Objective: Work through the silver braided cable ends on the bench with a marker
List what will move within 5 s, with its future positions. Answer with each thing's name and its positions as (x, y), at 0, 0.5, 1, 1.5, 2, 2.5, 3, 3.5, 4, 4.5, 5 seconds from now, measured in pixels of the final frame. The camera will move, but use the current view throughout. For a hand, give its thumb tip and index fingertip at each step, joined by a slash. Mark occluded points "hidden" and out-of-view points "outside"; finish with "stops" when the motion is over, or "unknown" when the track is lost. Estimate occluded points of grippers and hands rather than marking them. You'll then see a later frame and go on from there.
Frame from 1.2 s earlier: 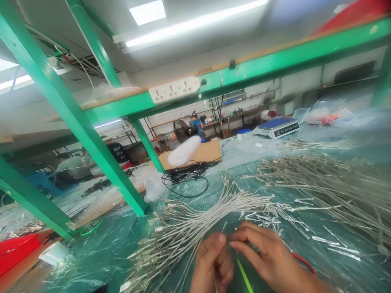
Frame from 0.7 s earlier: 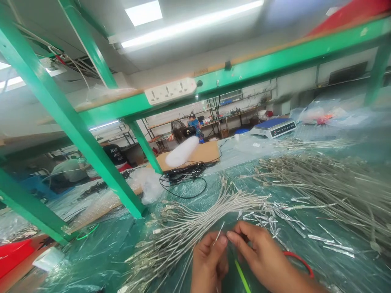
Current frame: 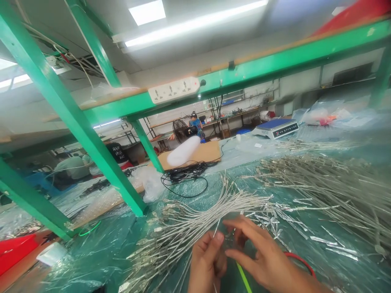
silver braided cable: (214, 281) (217, 283) (217, 278) (228, 269) (234, 268) (236, 262) (244, 260) (242, 262) (239, 258) (244, 264) (234, 272)
left hand: (220, 232)/(221, 245) (212, 227)/(223, 228) (211, 229)/(225, 229) (225, 235)/(226, 224) (231, 239)/(229, 223) (233, 240)/(228, 229) (236, 242)/(245, 249) (235, 241)/(239, 238) (228, 237)/(234, 237) (236, 243)/(242, 248) (234, 241)/(231, 246)
right hand: (232, 249)/(224, 229) (234, 240)/(237, 253) (232, 231)/(252, 251) (240, 214)/(248, 237) (230, 238)/(227, 234) (230, 233)/(235, 241) (231, 230)/(239, 242) (238, 216)/(246, 230) (239, 217)/(238, 221) (238, 218)/(245, 231) (234, 223)/(238, 230)

